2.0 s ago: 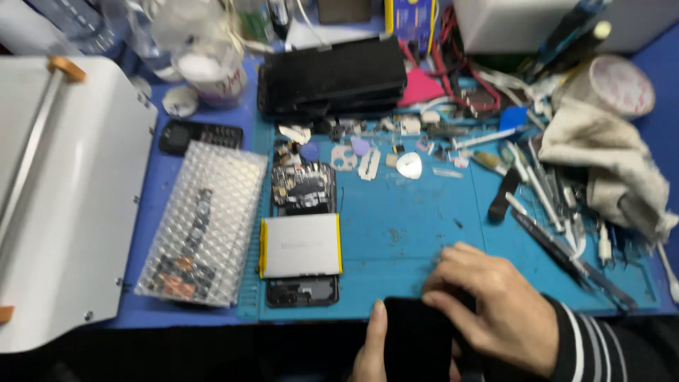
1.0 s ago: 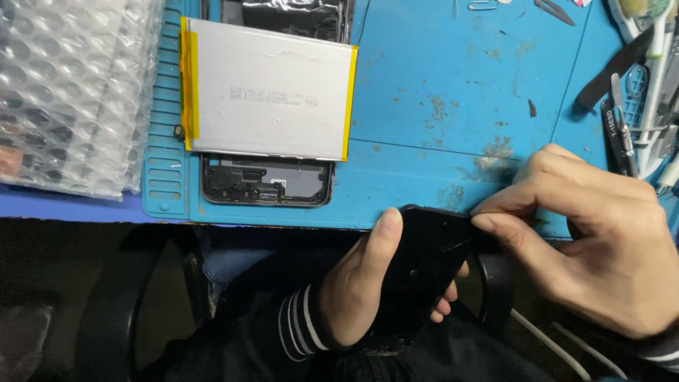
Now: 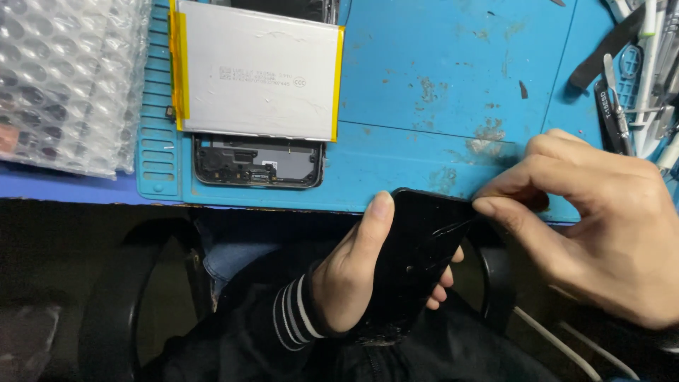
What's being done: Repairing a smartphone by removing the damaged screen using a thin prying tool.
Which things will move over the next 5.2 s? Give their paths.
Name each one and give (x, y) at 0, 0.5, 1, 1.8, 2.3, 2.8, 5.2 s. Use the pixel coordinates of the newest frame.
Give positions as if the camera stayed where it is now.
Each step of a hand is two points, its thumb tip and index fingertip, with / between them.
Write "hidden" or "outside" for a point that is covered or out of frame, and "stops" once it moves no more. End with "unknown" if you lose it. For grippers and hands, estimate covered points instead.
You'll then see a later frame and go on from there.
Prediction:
black smartphone with cracked screen: (412, 265) (412, 266) (415, 266) hidden hidden (411, 250) (441, 287)
razor blade with yellow tape: hidden hidden hidden hidden (533, 161) hidden (493, 215)
right hand: (488, 209)/(496, 211) (476, 207)/(487, 202) (497, 215)/(503, 217) (544, 187)/(535, 155) (523, 188)/(579, 88) (530, 241)/(525, 230) (505, 220)/(504, 218)

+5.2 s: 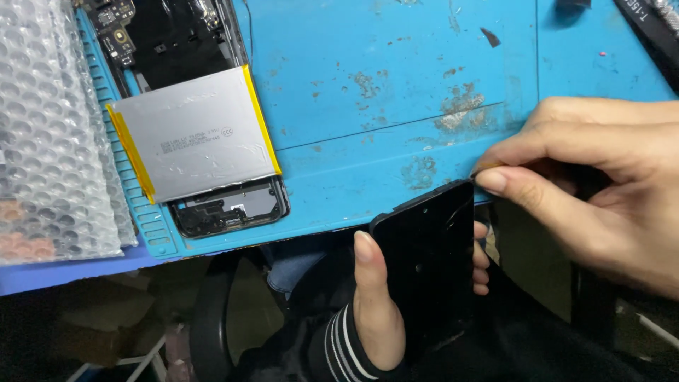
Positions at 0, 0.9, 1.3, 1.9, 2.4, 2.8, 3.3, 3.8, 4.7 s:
razor blade with yellow tape: (475, 175) hidden hidden (492, 166) (492, 169) (503, 175) (492, 171) (494, 171) (502, 160)
left hand: (344, 232)/(474, 227) (344, 225)/(478, 233) (341, 222)/(476, 231) (341, 226)/(478, 233) (347, 239)/(480, 234) (368, 261)/(483, 233) (345, 240)/(485, 236) (349, 235)/(479, 235) (345, 213)/(482, 236)
right hand: (492, 176)/(488, 176) (482, 178)/(480, 177) (477, 177)/(477, 175) (491, 178)/(494, 177) (484, 181)/(490, 187) (488, 185)/(495, 192) (474, 183)/(479, 186) (470, 177)/(473, 180) (476, 167)/(479, 177)

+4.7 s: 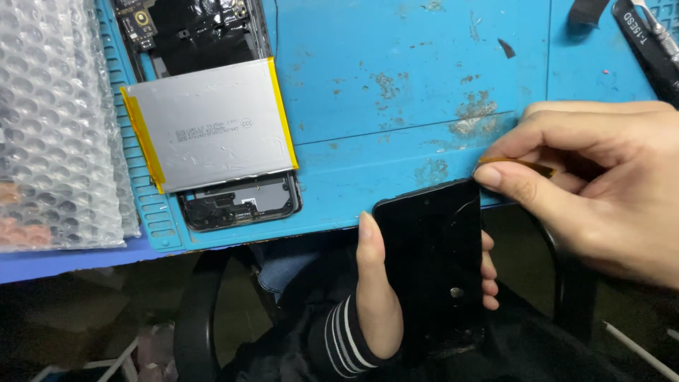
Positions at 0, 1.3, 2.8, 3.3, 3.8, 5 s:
black smartphone with cracked screen: (435, 272) (432, 271) (451, 263) (451, 261) (452, 260) (432, 264)
razor blade with yellow tape: (513, 167) (495, 162) (500, 163) (509, 169) (512, 171) (494, 161)
left hand: (353, 213)/(486, 241) (348, 210)/(485, 237) (358, 312)/(505, 306) unknown
right hand: (488, 172)/(491, 182) (496, 173)/(495, 168) (490, 171)/(498, 174) (481, 167)/(490, 171) (487, 172)/(495, 178) (495, 173)/(496, 170)

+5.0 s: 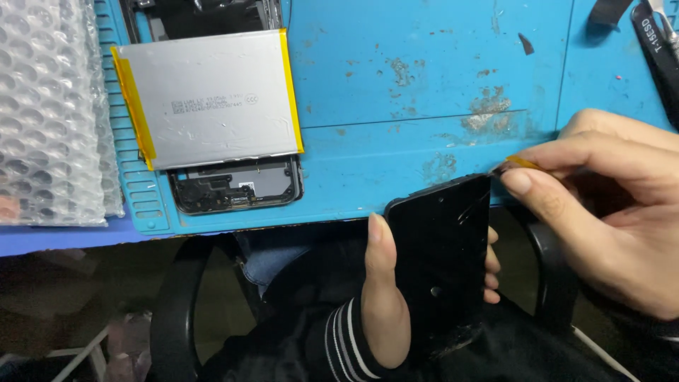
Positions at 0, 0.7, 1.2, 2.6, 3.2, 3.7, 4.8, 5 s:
razor blade with yellow tape: (513, 166) (509, 167) hidden hidden (575, 183) (519, 177) (522, 171) (527, 173)
left hand: (360, 214)/(488, 232) (373, 225)/(490, 235) (370, 221)/(490, 238) (360, 218)/(482, 236) (351, 212)/(486, 236) (347, 212)/(487, 234) (359, 224)/(481, 235) (363, 223)/(479, 231)
right hand: (514, 178)/(515, 174) (507, 180)/(511, 173) (503, 177)/(498, 174) (493, 174)/(491, 162) (545, 188)/(527, 181) (496, 185)/(502, 186) (499, 179)/(503, 176) (499, 180)/(504, 180)

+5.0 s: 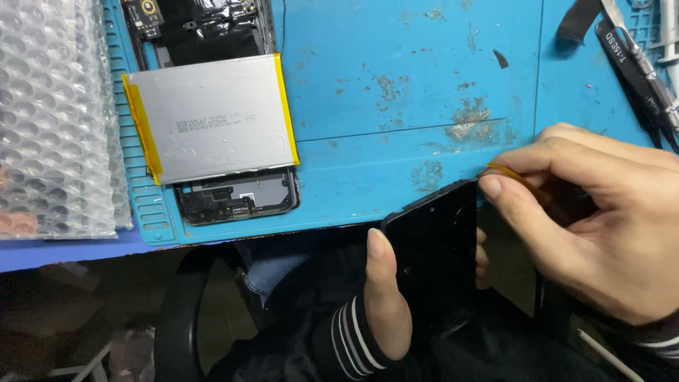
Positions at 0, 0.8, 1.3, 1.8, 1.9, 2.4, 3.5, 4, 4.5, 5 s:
black smartphone with cracked screen: (435, 265) (434, 278) (371, 260) (367, 88) (364, 82) hidden (382, 88) (368, 91) (372, 80) hidden
razor blade with yellow tape: (503, 173) (636, 137) outside stops
thin black prying strip: (579, 20) (579, 20) (579, 20) outside outside (506, 80) (548, 76) (585, 100) (545, 85) (546, 101)
left hand: (361, 228)/(475, 234) (346, 230)/(475, 241) (189, 239)/(478, 191) unknown
right hand: (489, 183)/(493, 183) (542, 175)/(534, 165) (647, 43)/outside outside unknown

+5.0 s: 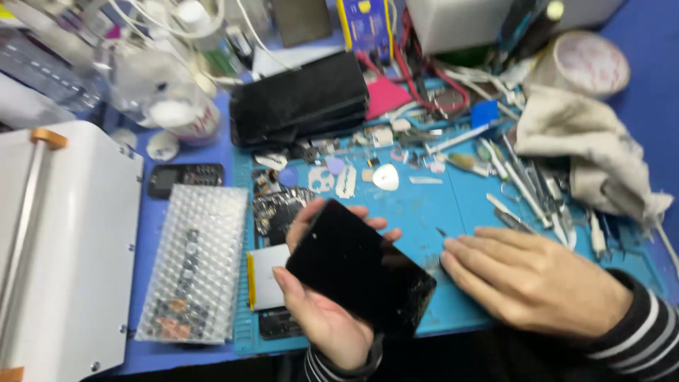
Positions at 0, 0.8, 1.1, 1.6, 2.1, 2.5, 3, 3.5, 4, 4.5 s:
black smartphone with cracked screen: (361, 267) (360, 277) (358, 266) (366, 269) (369, 273) (368, 271) (369, 271) (371, 269) stops
thin black prying strip: (471, 257) (472, 273) (459, 263) (461, 285) (462, 290) (464, 293) (443, 275) (445, 272) (466, 294) (470, 294)
left hand: (276, 269)/(321, 199) (269, 276)/(324, 188) (265, 277)/(328, 189) (278, 286)/(343, 202) (280, 294)/(346, 206) (280, 291)/(345, 202) (282, 289)/(345, 202) (281, 287)/(345, 201) (284, 289)/(348, 201) (289, 290)/(352, 202)
right hand: (476, 284)/(447, 251) (450, 265)/(447, 253) (448, 258)/(446, 244) (431, 263)/(434, 260) (436, 271)/(439, 268) (440, 271)/(443, 271) (446, 276)/(441, 259) (452, 274)/(448, 257) (438, 276)/(441, 265) (441, 273)/(442, 267)

